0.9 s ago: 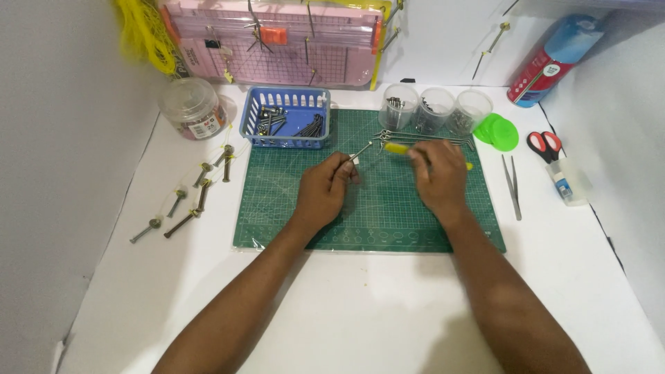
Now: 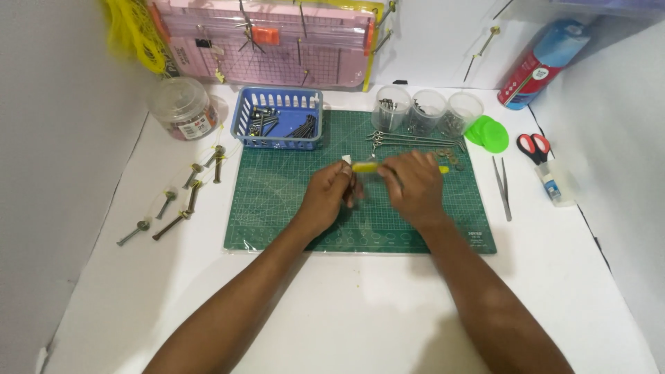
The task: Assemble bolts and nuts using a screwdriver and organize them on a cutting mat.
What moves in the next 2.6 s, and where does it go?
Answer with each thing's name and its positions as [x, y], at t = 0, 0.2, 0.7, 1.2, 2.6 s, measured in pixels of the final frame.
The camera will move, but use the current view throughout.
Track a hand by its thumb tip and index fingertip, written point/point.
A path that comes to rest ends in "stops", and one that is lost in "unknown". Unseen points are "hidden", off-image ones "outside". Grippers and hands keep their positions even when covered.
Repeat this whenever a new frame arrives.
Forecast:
yellow utility knife: [400, 168] [421, 160] [399, 167] [437, 154] [426, 164]
left hand: [349, 166]/[357, 185] [347, 164]/[354, 188] [343, 164]/[352, 187] [343, 164]/[349, 188] [347, 171]/[348, 197]
right hand: [380, 168]/[385, 167] [403, 156]/[406, 157] [381, 169]/[384, 165] [424, 146]/[426, 145] [412, 158]/[414, 157]

